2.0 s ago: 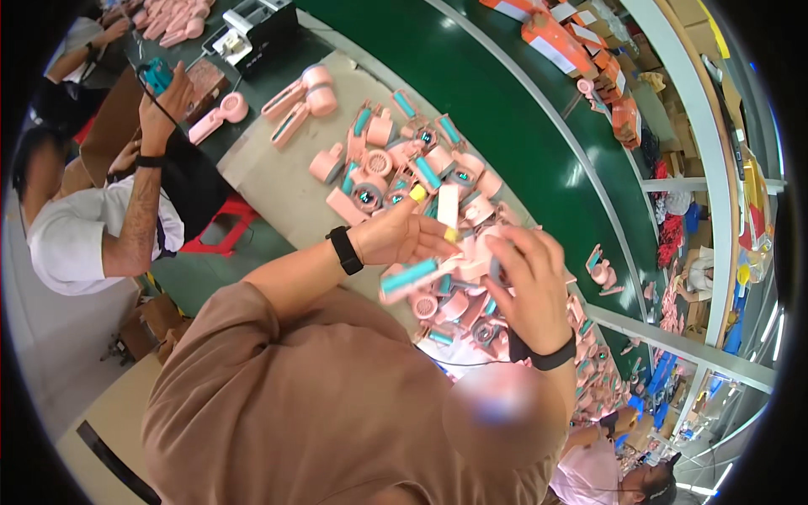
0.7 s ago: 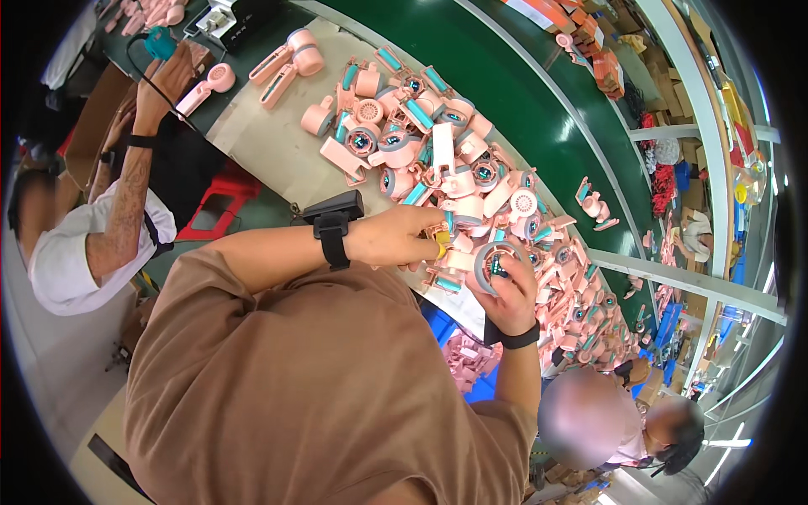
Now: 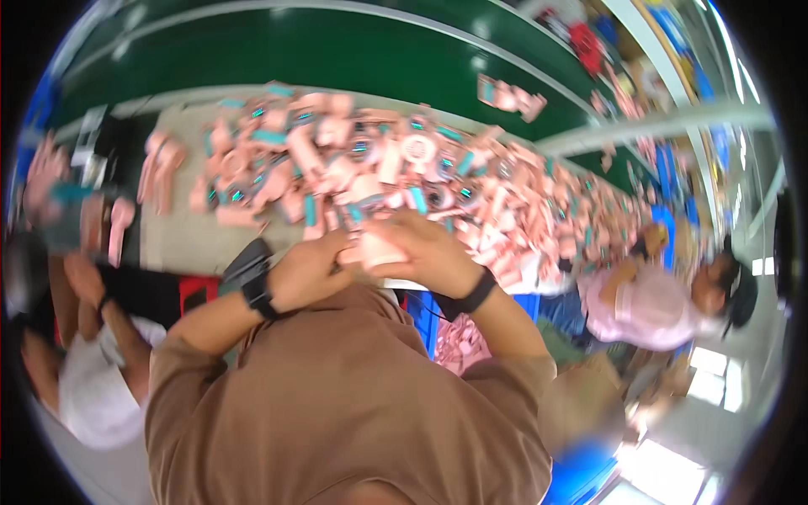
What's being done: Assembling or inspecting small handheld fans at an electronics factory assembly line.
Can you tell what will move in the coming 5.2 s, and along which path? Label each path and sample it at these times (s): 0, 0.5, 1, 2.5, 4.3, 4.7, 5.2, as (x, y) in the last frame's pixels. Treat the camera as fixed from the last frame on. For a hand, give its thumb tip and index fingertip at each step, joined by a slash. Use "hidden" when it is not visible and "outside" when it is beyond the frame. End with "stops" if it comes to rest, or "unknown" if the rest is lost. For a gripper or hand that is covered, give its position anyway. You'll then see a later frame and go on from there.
pink handheld fan: (369, 250) (350, 261) (370, 200) (283, 184) (183, 177) stops
pink handheld fan: (496, 93) (496, 93) (496, 93) (496, 93) (449, 82) (408, 62) (264, 204)
left hand: (352, 269)/(349, 245) (366, 282)/(360, 268) (372, 190)/(385, 197) (282, 183)/(289, 163) (240, 173)/(237, 166) (273, 153)/(280, 144) (257, 183)/(298, 182)
right hand: (378, 274)/(373, 225) (387, 276)/(388, 237) (506, 213)/(493, 197) (343, 211)/(340, 192) (449, 89)/(456, 84) (429, 86)/(425, 61) (327, 206)/(310, 148)

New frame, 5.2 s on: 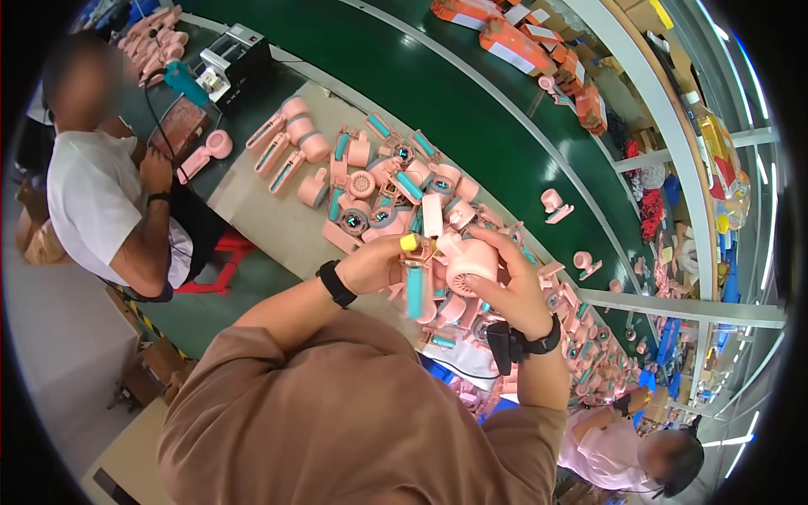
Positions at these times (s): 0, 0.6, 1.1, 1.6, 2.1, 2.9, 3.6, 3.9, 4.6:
pink handheld fan: (448, 268) (469, 302) (480, 310) (489, 317) (454, 343) (498, 298) (501, 283) (493, 284) (478, 261)
pink plastic handle cover: hidden hidden hidden hidden hidden hidden (481, 294) (472, 290) (457, 276)
left hand: (410, 231)/(439, 249) (433, 307)/(434, 298) (445, 314)/(449, 308) (449, 323)/(449, 306) (423, 350)/(421, 336) (475, 290)/(473, 295) (458, 267)/(469, 258) (450, 271)/(464, 260) (442, 247)/(455, 237)
right hand: (469, 286)/(476, 235) (489, 317)/(485, 308) (499, 324)/(493, 320) (485, 340)/(489, 298) (448, 358)/(455, 322) (522, 345)/(527, 328) (471, 306)/(504, 284) (465, 301)/(493, 278) (457, 298)/(463, 277)

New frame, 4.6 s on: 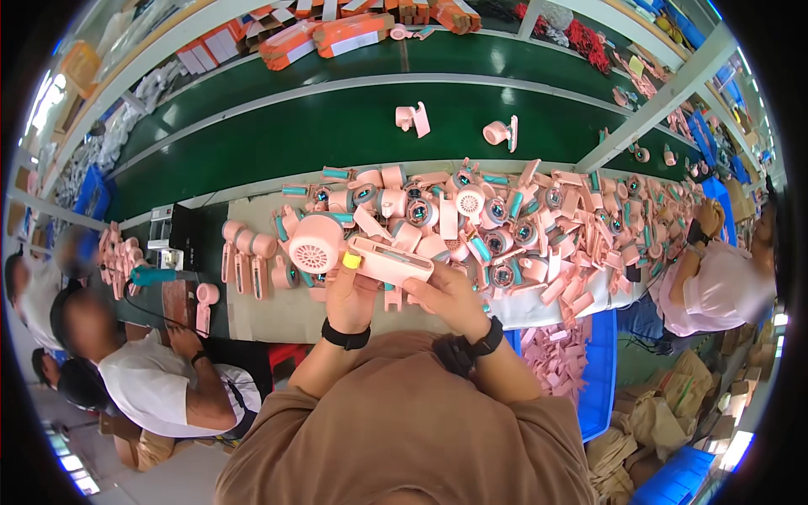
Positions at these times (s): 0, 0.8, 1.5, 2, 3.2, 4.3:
pink handheld fan: (353, 255) (337, 254) (215, 244) (214, 251) stops
pink handheld fan: (413, 119) (413, 119) (413, 119) (405, 132) (426, 285) (461, 274)
pink plastic handle cover: (393, 266) (376, 264) hidden hidden hidden hidden
left hand: (353, 257)/(365, 238) (347, 254)/(347, 240) (222, 253)/(221, 258) (220, 256)/(212, 250) (371, 295)/(392, 310) (401, 317)/(398, 302)
right hand: (406, 283)/(407, 260) (387, 275)/(389, 264) (431, 122)/(431, 103) (387, 118)/(395, 113) (433, 305)/(431, 251) (456, 289)/(464, 261)

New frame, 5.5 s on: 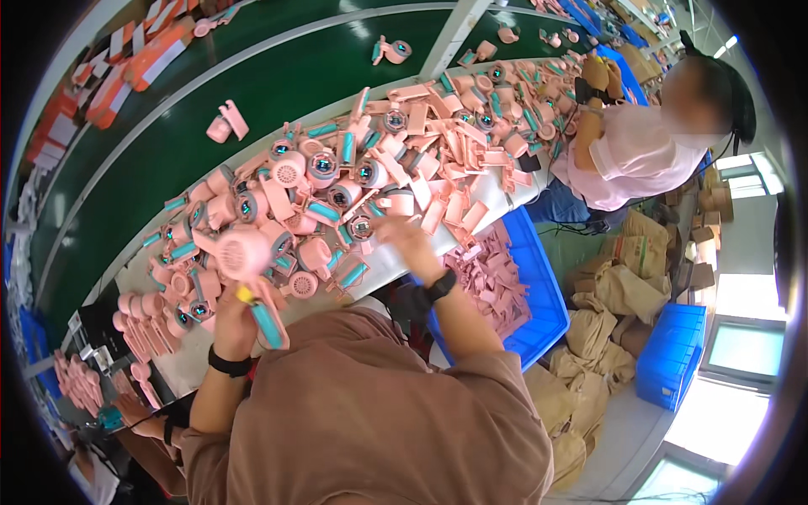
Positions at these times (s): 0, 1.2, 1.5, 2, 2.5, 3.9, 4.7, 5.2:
pink handheld fan: (252, 280) (229, 265) (225, 276) (215, 285) (199, 297) (175, 337) stops
pink handheld fan: (227, 125) (227, 125) (227, 125) (227, 125) (227, 125) (227, 125) (196, 211) (279, 278)
pink plastic handle cover: hidden (270, 260) (293, 231) (258, 269) (234, 289) hidden hidden hidden
left hand: (252, 293)/(263, 290) (232, 262)/(241, 243) (228, 273)/(238, 254) (220, 281)/(230, 262) (213, 291)/(211, 275) (182, 335)/(183, 339) (164, 287)/(182, 267) (246, 331)/(263, 305)
right hand: (387, 242)/(376, 228) (273, 270)/(269, 232) (281, 257)/(282, 222) (270, 278)/(255, 238) (248, 294)/(215, 256) (183, 136)/(188, 111) (155, 198)/(155, 212) (258, 234)/(250, 229)

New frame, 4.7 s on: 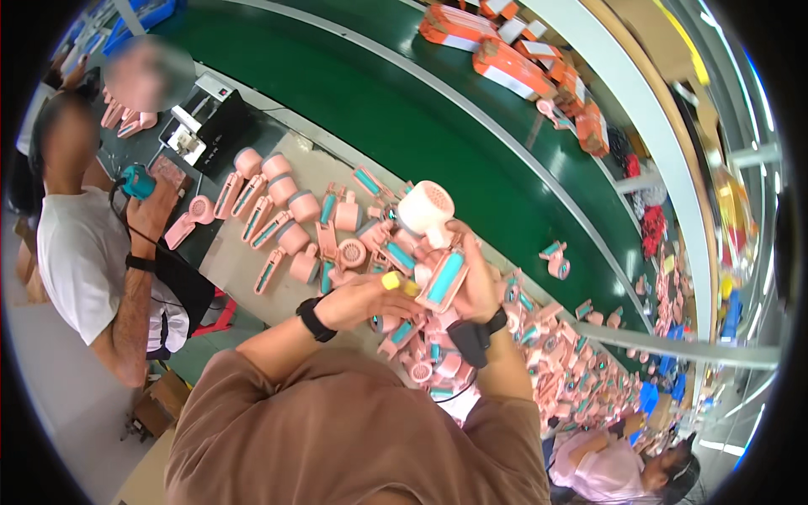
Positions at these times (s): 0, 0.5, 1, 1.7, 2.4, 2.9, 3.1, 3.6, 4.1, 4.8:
pink handheld fan: (436, 242) (432, 370) (438, 392) (454, 396) (442, 388) (471, 347) (479, 354) (483, 372) (491, 375) (472, 364)
left hand: (387, 281)/(409, 285) (423, 402)/(434, 388) (433, 385)/(430, 387) (432, 408)/(433, 390) (435, 391)/(429, 386) (476, 352)/(483, 348) (485, 360)/(490, 356) (487, 375)/(491, 372) (488, 373)/(490, 370) (469, 362)/(471, 358)
right hand: (469, 231)/(446, 225) (497, 368)/(482, 343) (451, 418)/(480, 384) (468, 418)/(483, 414) (465, 395)/(485, 361) (458, 385)/(475, 381) (469, 380)/(480, 377) (491, 388)/(495, 385) (492, 390)/(496, 384) (489, 414)/(492, 410)

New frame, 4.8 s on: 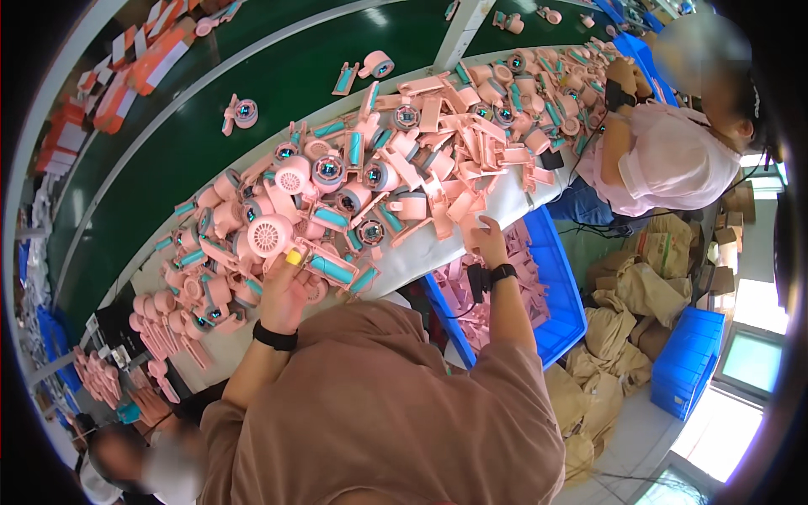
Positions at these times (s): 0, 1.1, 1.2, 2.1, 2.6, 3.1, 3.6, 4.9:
pink handheld fan: (297, 252) (277, 276) (276, 276) (221, 303) (202, 304) (198, 299) (200, 305) (148, 267)
pink handheld fan: (240, 115) (240, 115) (240, 115) (240, 115) (240, 115) (240, 115) (240, 115) (187, 165)
pink plastic handle cover: (473, 231) (454, 225) (451, 224) (268, 287) (245, 287) (240, 296) (260, 296) hidden
left hand: (290, 256)/(300, 245) (289, 273)/(295, 259) (288, 273)/(294, 259) (240, 287)/(247, 269) (225, 285)/(227, 269) (198, 293)/(207, 271) (236, 282)/(232, 270) (161, 272)/(149, 268)
right hand: (472, 229)/(477, 220) (458, 246)/(449, 237) (455, 247)/(447, 237) (291, 303)/(259, 266) (262, 294)/(227, 263) (252, 300)/(259, 288) (284, 304)/(275, 282) (194, 171)/(179, 157)

